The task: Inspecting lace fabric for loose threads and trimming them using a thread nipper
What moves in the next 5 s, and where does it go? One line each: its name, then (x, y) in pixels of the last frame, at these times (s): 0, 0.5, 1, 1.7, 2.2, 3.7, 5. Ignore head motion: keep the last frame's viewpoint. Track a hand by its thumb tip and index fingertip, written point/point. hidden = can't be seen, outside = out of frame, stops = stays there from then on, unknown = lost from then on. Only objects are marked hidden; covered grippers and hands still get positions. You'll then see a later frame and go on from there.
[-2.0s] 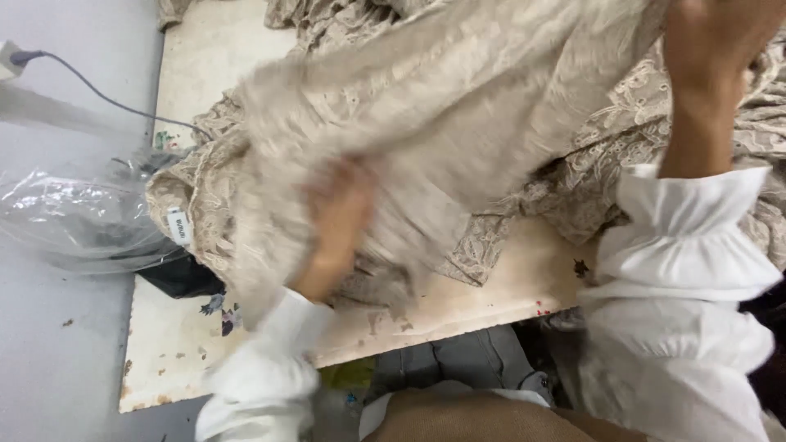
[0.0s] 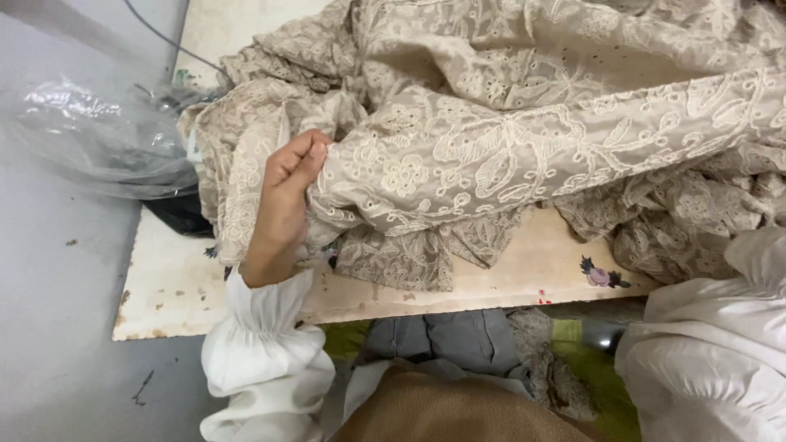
beige lace garment: (467, 147) (482, 128) (472, 138) (449, 127) (470, 130) (522, 273) (487, 164)
left hand: (314, 142)/(326, 155) (287, 158)/(309, 163) (290, 156)/(301, 145) (320, 212)/(330, 213) (436, 193)/(433, 180) (484, 351)/(473, 259) (398, 225)/(330, 198)

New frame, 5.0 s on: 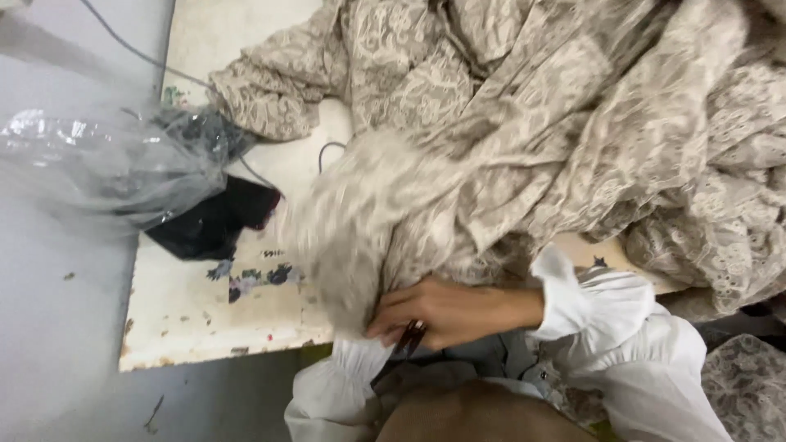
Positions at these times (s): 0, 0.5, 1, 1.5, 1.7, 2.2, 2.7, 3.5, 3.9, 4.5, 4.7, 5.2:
beige lace garment: (491, 178) (435, 215) (531, 263) (440, 105) (427, 137) (450, 117) (423, 201) (385, 226) (380, 92) (440, 109) (469, 101) (462, 128)
dark thread nipper: (403, 347) (485, 205) hidden hidden hidden hidden hidden hidden hidden hidden hidden hidden
left hand: (402, 243)/(330, 220) (237, 299)/(166, 332) (372, 268)/(389, 261) (295, 240)/(282, 236) (316, 195)/(300, 173) (310, 149)/(291, 151) (291, 158)/(265, 145) outside/(60, 154) outside (354, 106)/(334, 141) (423, 168)/(383, 165) (312, 138)/(307, 139)
right hand: (393, 347)/(370, 337) (478, 222)/(470, 198) (600, 298)/(545, 317) (535, 191)/(515, 203) (579, 148)/(574, 139) (474, 185)/(470, 173) (492, 237)/(479, 218) (514, 316)/(505, 320) unknown

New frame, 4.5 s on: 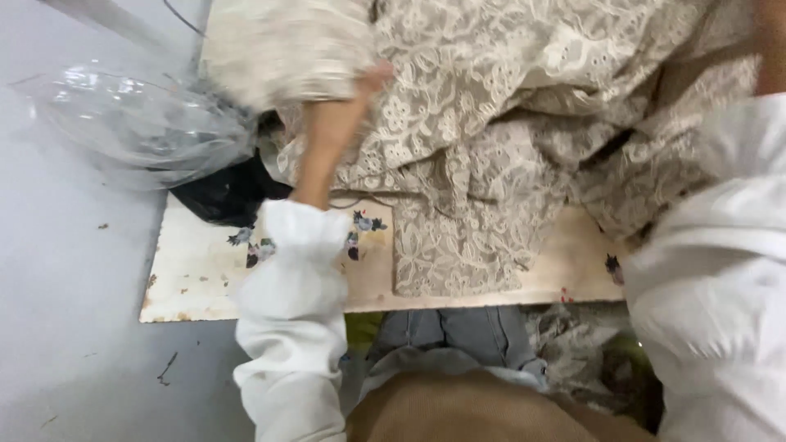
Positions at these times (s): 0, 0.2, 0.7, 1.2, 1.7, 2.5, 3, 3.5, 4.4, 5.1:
beige lace garment: (467, 86) (496, 81) (485, 111) (470, 140) (469, 152) (449, 131) (483, 118) (472, 133) (451, 131) (477, 138)
dark thread nipper: hidden hidden hidden hidden (580, 94) (578, 93) (577, 92) (617, 87) (551, 89) (577, 110)
left hand: (385, 71)/(361, 106) (444, 145)/(404, 141) (338, 109)/(333, 110) (291, 128)/(279, 106) (487, 125)/(488, 98) (363, 66)/(377, 62) (490, 108)/(494, 94) (419, 86)/(426, 94) (410, 58)/(411, 67) (470, 102)/(477, 89)
right hand: (555, 74)/(600, 67) (487, 157)/(486, 152) (619, 160)/(623, 138) outside (544, 78)/(542, 65) (508, 131)/(496, 124) (528, 81)/(533, 58) (567, 78)/(550, 95) (505, 97)/(501, 62) (528, 102)/(527, 97)

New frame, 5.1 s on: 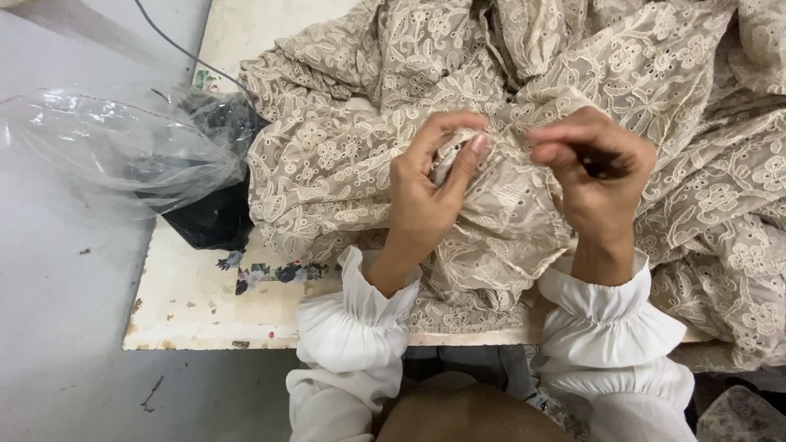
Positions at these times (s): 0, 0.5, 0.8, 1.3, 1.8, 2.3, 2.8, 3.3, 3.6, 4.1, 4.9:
beige lace garment: (485, 184) (496, 196) (493, 192) (491, 195) (485, 167) (475, 154) (482, 162) (476, 159) (473, 160) (474, 164) (485, 180)
dark thread nipper: (596, 162) (606, 163) (592, 162) (540, 171) (571, 170) (579, 218) (540, 179) (533, 182) (540, 181) (563, 193) (568, 157)
left hand: (479, 148)/(487, 134) (517, 182)/(515, 156) (497, 164)/(490, 148) (497, 170)/(490, 153) (500, 223)/(504, 221) (480, 168)/(461, 208) (487, 188)/(494, 187) (487, 189)/(482, 149) (481, 190)/(462, 221) (489, 190)/(486, 160) (467, 147)/(460, 204)
right hand: (542, 149)/(541, 143) (560, 135)/(577, 139) (587, 177)/(587, 133) (540, 175)/(552, 161) (530, 126)/(536, 133) (548, 211)/(534, 215) (532, 180)/(547, 169) (525, 192)/(539, 175) (537, 186)/(547, 184) (527, 203)/(539, 195) (520, 160)/(524, 167)

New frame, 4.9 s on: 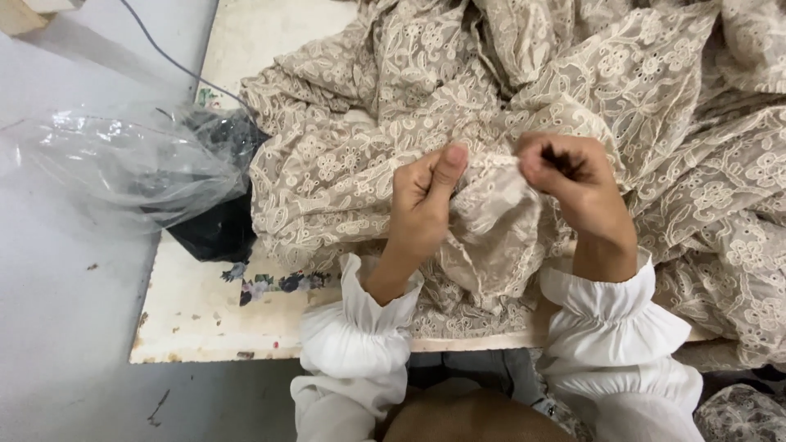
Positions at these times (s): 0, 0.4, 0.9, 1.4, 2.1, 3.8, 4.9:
beige lace garment: (479, 184) (484, 192) (488, 171) (491, 182) (482, 166) (454, 200) (427, 212)
dark thread nipper: (559, 160) (610, 144) (685, 100) (654, 150) (647, 93) hidden (469, 253)
left hand: (459, 153)/(454, 208) (481, 171)/(482, 200) (428, 130)/(453, 159) (465, 159)/(471, 182) (382, 118)/(392, 122) (361, 236)/(327, 222) (414, 252)/(415, 242)
right hand: (513, 164)/(516, 170) (564, 129)/(553, 125) (628, 98)/(647, 104) (585, 144)/(584, 135) (606, 101)/(599, 103) (662, 74)/(678, 58) (436, 285)/(415, 244)

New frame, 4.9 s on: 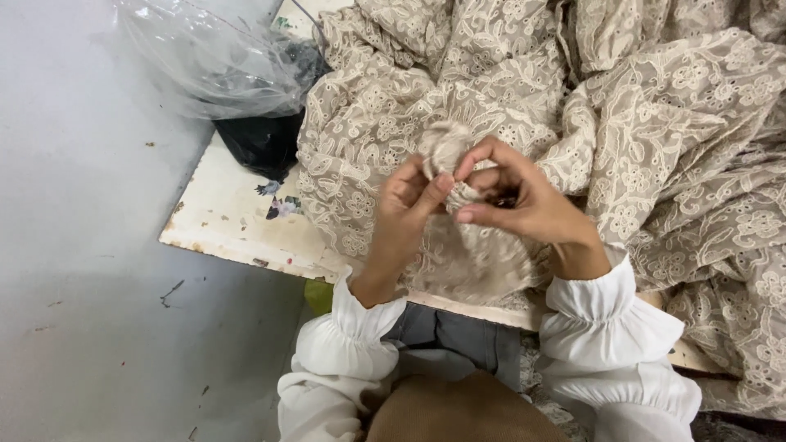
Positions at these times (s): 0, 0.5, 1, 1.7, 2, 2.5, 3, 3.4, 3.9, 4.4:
beige lace garment: (473, 147) (475, 153) (479, 158) (492, 158) (490, 157) stops
dark thread nipper: (501, 196) (577, 163) (585, 150) (574, 197) (522, 191) (547, 209) (595, 206) (516, 204) (519, 203) (526, 206)
left hand: (451, 181)/(453, 175) (393, 165)/(388, 162) (432, 178)/(435, 194) (469, 185)/(477, 191) (462, 184)/(469, 191) (474, 193)/(481, 188) (468, 198)/(479, 197) (487, 206)/(495, 197) stops
right hand: (462, 220)/(453, 176) (567, 127)/(561, 120) (540, 146)/(533, 143) (556, 254)/(544, 150) (520, 199)/(530, 177) (521, 209)/(539, 188) (573, 235)/(562, 205) (513, 211)/(517, 190) (520, 209)/(525, 191) (531, 207)/(539, 205)

